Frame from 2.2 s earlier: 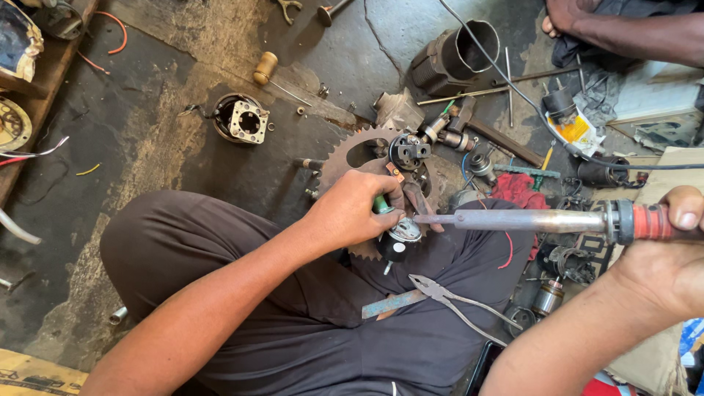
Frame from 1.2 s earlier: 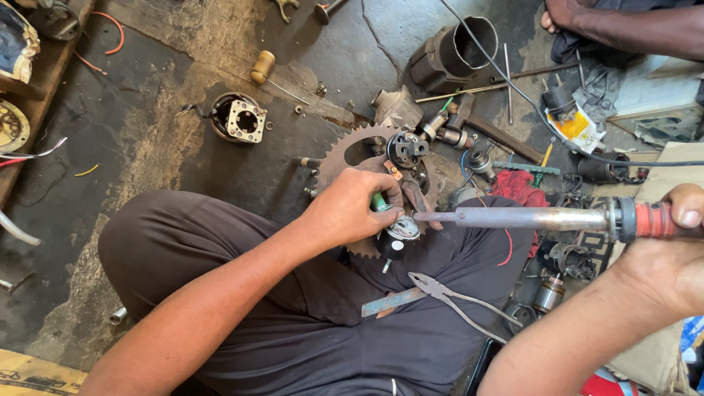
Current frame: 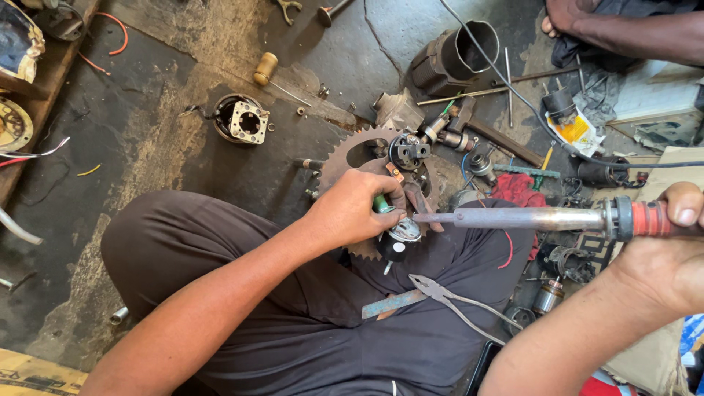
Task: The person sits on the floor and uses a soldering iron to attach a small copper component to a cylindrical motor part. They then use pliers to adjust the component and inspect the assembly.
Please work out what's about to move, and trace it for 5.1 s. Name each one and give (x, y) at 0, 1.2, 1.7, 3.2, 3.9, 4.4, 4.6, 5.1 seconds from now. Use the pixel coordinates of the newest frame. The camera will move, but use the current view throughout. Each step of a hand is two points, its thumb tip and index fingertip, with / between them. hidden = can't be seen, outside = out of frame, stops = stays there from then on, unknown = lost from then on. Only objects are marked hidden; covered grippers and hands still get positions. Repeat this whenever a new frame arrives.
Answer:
soldering iron with red handle: (577, 219) (571, 220) (572, 220) (564, 221) (563, 219) (563, 217) (565, 218) (576, 220)

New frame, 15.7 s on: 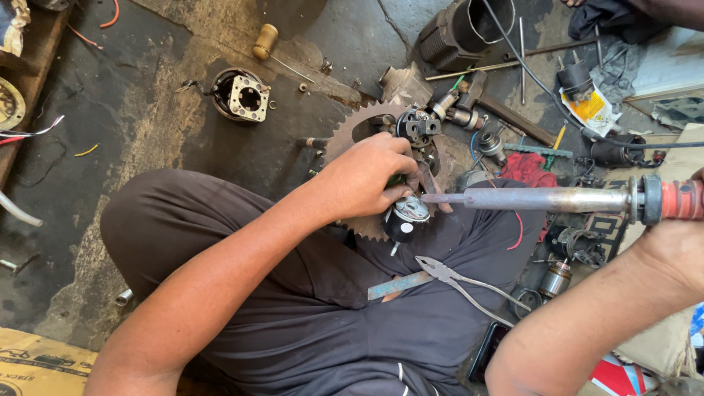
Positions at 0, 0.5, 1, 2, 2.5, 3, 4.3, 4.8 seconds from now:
small green-handled tool: (395, 179) (395, 180) (393, 181) (375, 180) stops
left hand: (402, 196)/(410, 178) (403, 198)/(412, 177) (401, 198)/(409, 178) (389, 195)/(393, 180) (390, 196)/(394, 181) (388, 197)/(392, 183) (382, 195)/(386, 180) (381, 194)/(384, 181)

